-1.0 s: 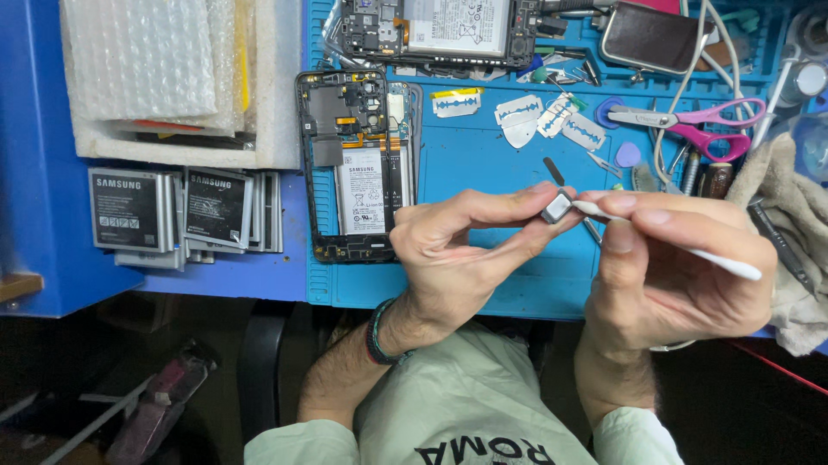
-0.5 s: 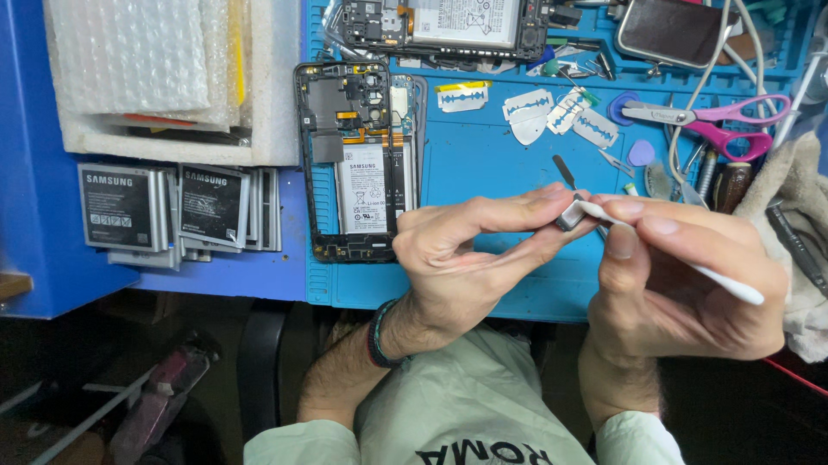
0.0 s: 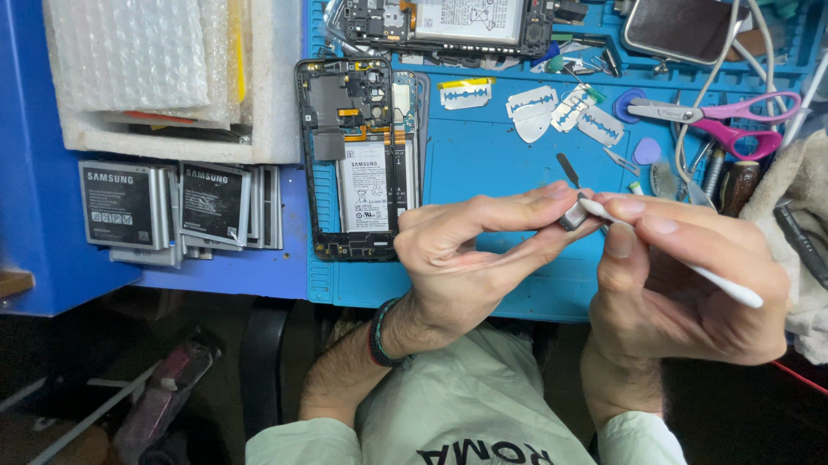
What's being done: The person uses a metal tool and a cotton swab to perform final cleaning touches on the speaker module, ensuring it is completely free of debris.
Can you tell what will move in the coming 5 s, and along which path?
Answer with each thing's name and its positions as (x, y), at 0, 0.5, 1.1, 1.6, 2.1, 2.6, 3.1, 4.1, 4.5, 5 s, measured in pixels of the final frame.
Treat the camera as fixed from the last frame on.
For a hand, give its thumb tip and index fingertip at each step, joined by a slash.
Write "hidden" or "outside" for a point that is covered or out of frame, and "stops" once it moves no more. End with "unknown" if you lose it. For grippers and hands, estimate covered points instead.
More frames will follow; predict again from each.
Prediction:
white cotton swab: (671, 252) (670, 252) (669, 250) (670, 253) (668, 249) (669, 250) (664, 251) (666, 251) (680, 249) (691, 243)
left hand: (577, 225)/(558, 203) (576, 225)/(557, 203) (574, 223)/(557, 202) (575, 223)/(557, 201) (575, 222)/(556, 205) (572, 225)/(554, 202) (572, 227)/(556, 200) (573, 229)/(562, 197) (577, 232)/(572, 193) (560, 221)/(580, 195)
right hand: (627, 214)/(665, 227) (626, 214)/(662, 227) (625, 216)/(661, 224) (623, 221)/(658, 226) (624, 214)/(659, 222) (625, 216)/(658, 221) (622, 220)/(654, 224) (617, 216)/(651, 220) (633, 221)/(666, 223) (643, 212)/(681, 221)

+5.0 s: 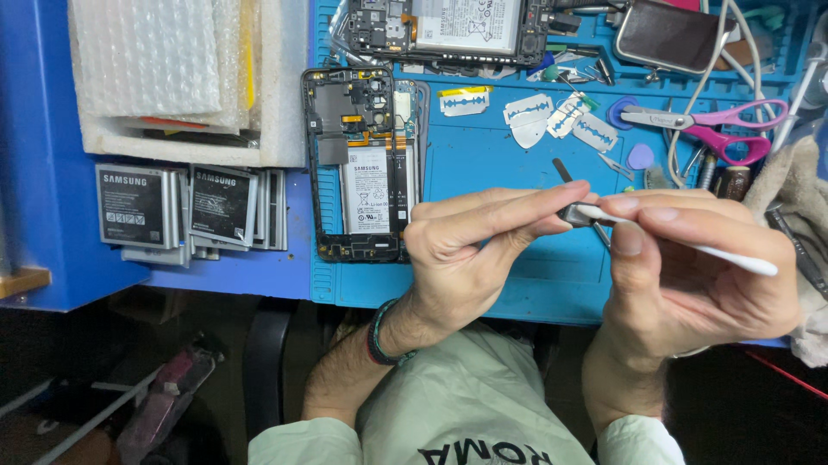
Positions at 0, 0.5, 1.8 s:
right hand: (632, 210)/(668, 219) (621, 211)/(651, 220) (620, 212)/(654, 220)

